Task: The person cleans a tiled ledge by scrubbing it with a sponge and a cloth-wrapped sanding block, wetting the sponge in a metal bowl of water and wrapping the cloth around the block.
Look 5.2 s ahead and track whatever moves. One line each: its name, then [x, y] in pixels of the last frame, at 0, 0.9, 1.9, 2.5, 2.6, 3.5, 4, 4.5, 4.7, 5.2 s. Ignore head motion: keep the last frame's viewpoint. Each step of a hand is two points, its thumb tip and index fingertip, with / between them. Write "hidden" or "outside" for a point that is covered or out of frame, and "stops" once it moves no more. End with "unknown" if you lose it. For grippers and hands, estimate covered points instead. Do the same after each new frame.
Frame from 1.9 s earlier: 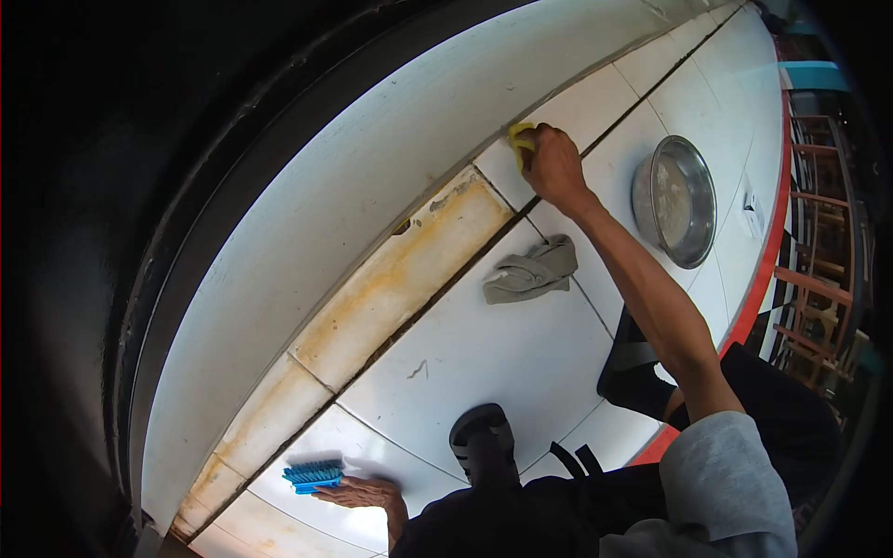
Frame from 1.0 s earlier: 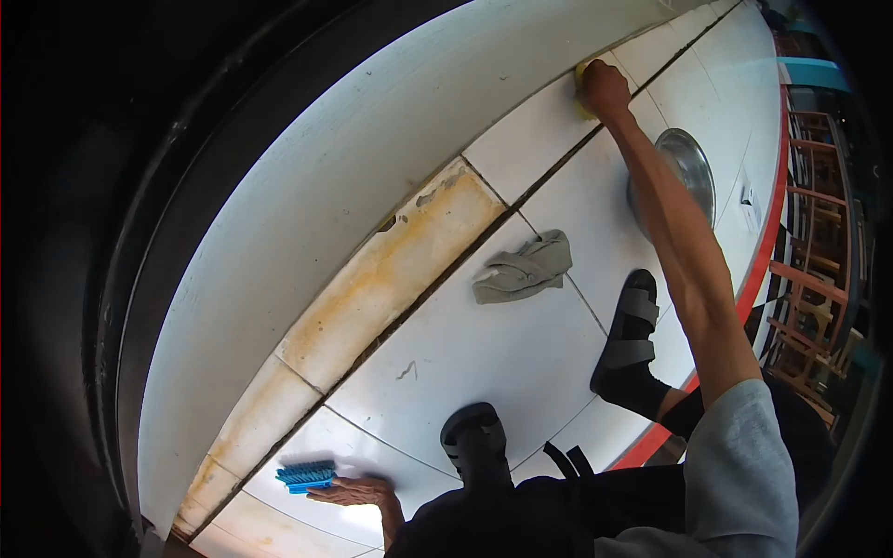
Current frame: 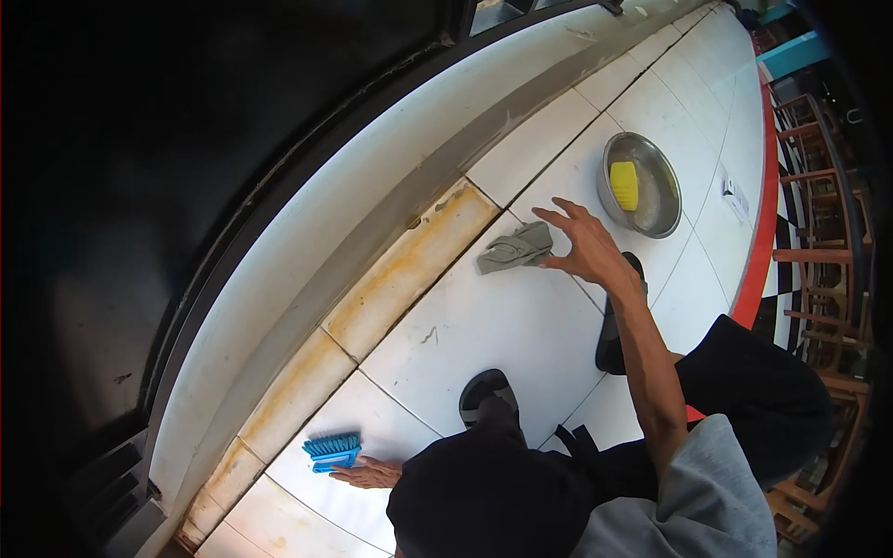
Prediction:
white sanding block wrapped in grey cloth: [515, 248] [542, 262] [485, 311] [491, 309] [486, 314] [486, 317] [475, 306] [487, 300] [489, 303] [493, 296]
left hand: [363, 459]/[329, 466] [468, 333]/[449, 299] [507, 329]/[478, 319] [511, 327]/[483, 316] [506, 330]/[477, 319] [505, 331]/[471, 321] [474, 317]/[472, 307] [471, 312]/[474, 315] [469, 311]/[475, 315] [486, 316]/[474, 315]
right hand: [555, 251]/[549, 202] [543, 245]/[549, 251] [495, 282]/[495, 288] [513, 275]/[503, 282] [512, 275]/[500, 282] [512, 265]/[507, 273] [506, 308]/[492, 286] [510, 307]/[491, 284] [513, 308]/[489, 288] [516, 305]/[499, 281]

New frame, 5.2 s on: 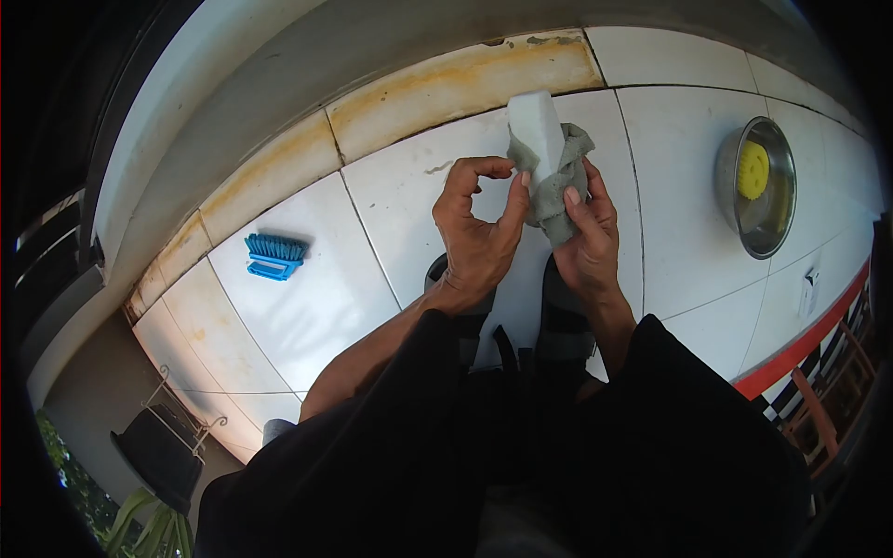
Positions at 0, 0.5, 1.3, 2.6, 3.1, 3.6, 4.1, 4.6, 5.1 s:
white sanding block wrapped in grey cloth: [546, 162] [540, 163] [540, 164] [566, 162] [535, 159] [539, 154] [537, 143] [551, 163] [602, 172]
left hand: [523, 176]/[507, 165] [521, 176]/[509, 166] [519, 177]/[506, 167] [568, 212]/[540, 173] [554, 211]/[518, 171] [559, 214]/[532, 175] [547, 198]/[541, 163] [564, 229]/[565, 191] [573, 205]/[589, 212]
right hand: [569, 188]/[564, 149] [557, 193]/[560, 156] [554, 194]/[561, 157] [598, 181]/[577, 154] [564, 177]/[566, 155] [568, 182]/[567, 188] [576, 176]/[571, 176] [580, 190]/[567, 151] [634, 186]/[599, 143]

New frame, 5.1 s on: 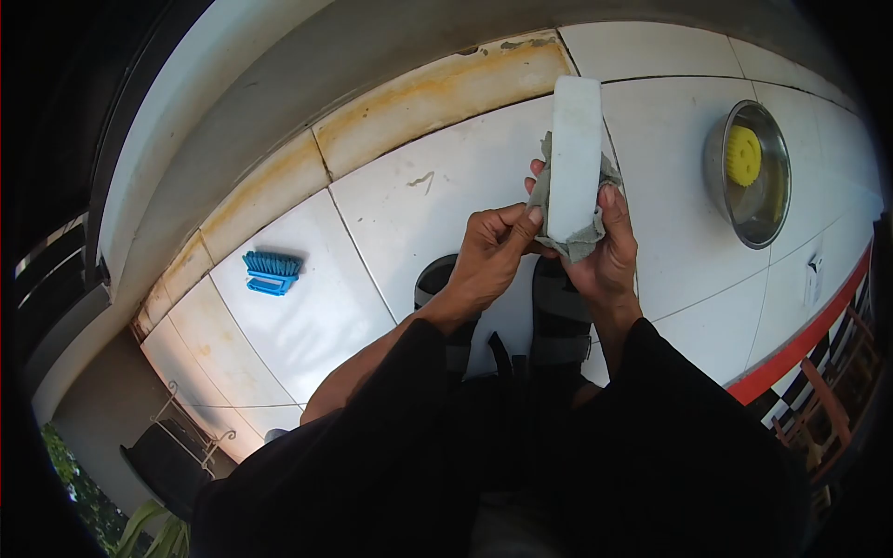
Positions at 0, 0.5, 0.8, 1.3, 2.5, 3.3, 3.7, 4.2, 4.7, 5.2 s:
round yellow smiley sponge: [742, 156] [742, 156] [742, 156] [742, 156] [742, 156] [710, 175] [722, 171] [546, 58] [303, 155] [527, 61]
white sanding block wrapped in grey cloth: [573, 170] [653, 182] [785, 186] [788, 186] [710, 182] [743, 210] [747, 206] [743, 200] [733, 186] [727, 184]
round metal bowl: [748, 174] [748, 174] [748, 174] [748, 175] [721, 174] [701, 172] stops
left hand: [545, 207]/[565, 213] [525, 249]/[510, 237] [472, 251]/[470, 245] [496, 270]/[502, 255] [578, 206]/[595, 189] [688, 191]/[712, 154] [714, 195]/[722, 156] [546, 87]/[562, 52] [313, 166]/[317, 133] [515, 84]/[531, 57]
right hand: [605, 181]/[570, 142] [680, 216]/[652, 166] [781, 210]/[789, 178] [777, 185]/[796, 189] [704, 182]/[716, 173] [742, 211]/[761, 199] [739, 208]/[756, 196] [737, 205]/[756, 195] [722, 194]/[750, 177] [715, 192]/[746, 179]

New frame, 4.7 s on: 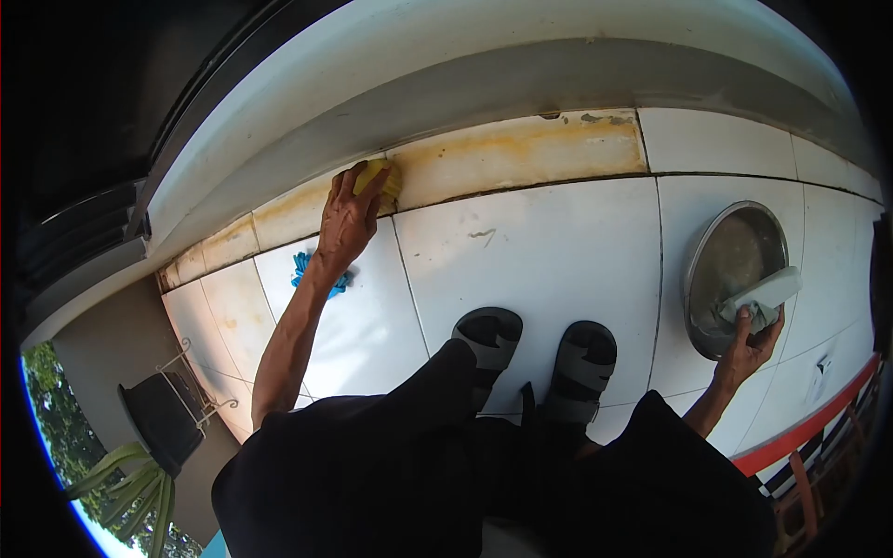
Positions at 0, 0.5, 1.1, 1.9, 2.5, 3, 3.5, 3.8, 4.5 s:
round yellow smiley sponge: [377, 184] [604, 141] [422, 167] [551, 157] [571, 148] [714, 297] [716, 279] stops
white sanding block wrapped in grey cloth: [758, 299] [753, 297] [749, 298] [753, 301] [752, 312] [789, 318] [731, 246] [748, 252] [763, 254]
left hand: [383, 194]/[393, 164] [588, 164]/[608, 140] [428, 181]/[436, 152] [540, 175]/[562, 169] [577, 158]/[596, 151] [694, 328]/[709, 324] [310, 350]/[299, 336] [323, 415]/[307, 413] [286, 389]/[273, 396]
right hand: [746, 305]/[776, 291] [740, 304]/[772, 294] [733, 306]/[770, 290] [738, 312]/[775, 295] [739, 319]/[772, 308] [777, 335]/[802, 308] [739, 276]/[749, 235] [751, 277]/[761, 241] [769, 269]/[773, 228]

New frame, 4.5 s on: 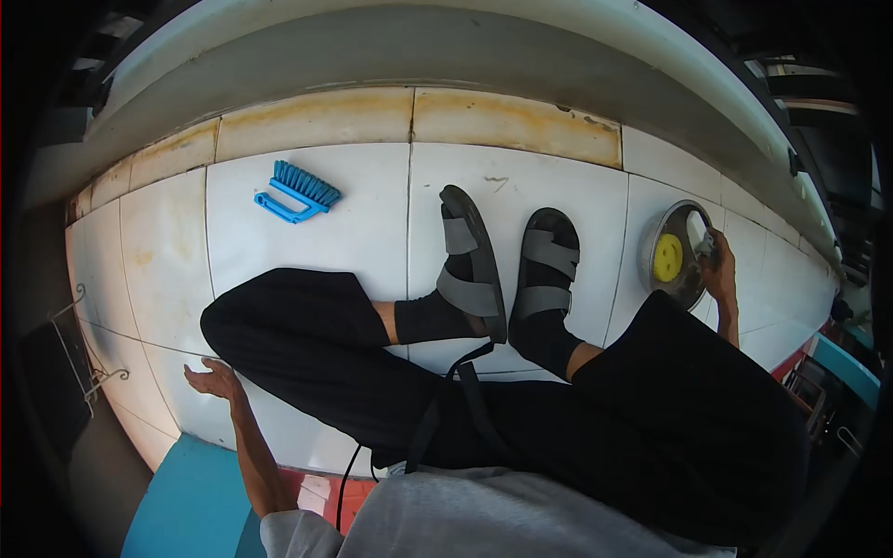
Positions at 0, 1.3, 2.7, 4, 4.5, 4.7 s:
white sanding block wrapped in grey cloth: [703, 240] [524, 112] [580, 122] [477, 103] [452, 98] [563, 122]
left hand: [201, 350]/[182, 359] [190, 200]/[178, 229] stops
right hand: [708, 250]/[712, 223] [550, 128]/[527, 103] [595, 139]/[577, 115] [509, 118]/[489, 95] [481, 116]/[462, 92] [576, 138]/[560, 109]

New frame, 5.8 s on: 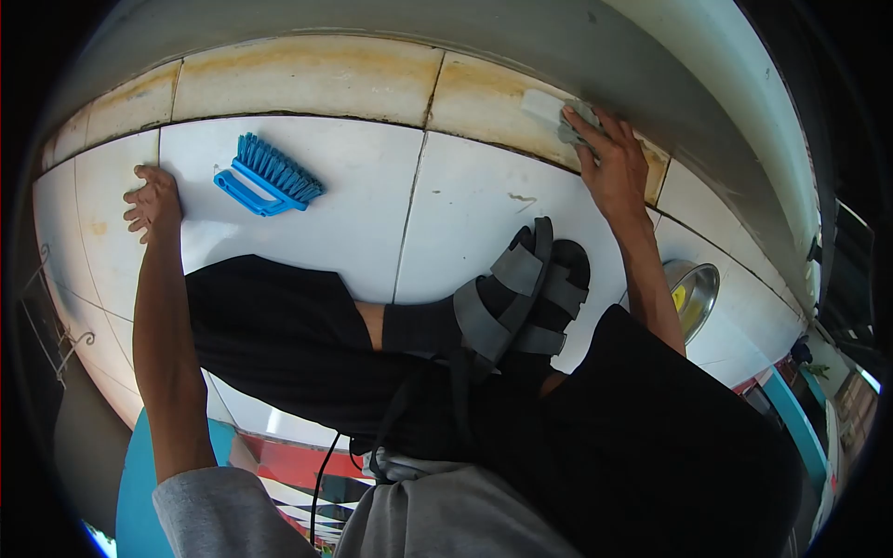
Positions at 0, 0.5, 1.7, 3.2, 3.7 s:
white sanding block wrapped in grey cloth: [561, 116] [488, 99] [470, 117] [645, 158] [584, 122]
right hand: [587, 143]/[572, 107] [527, 125]/[502, 93] [516, 135]/[482, 113] [651, 176]/[647, 143] [610, 150]/[598, 115]

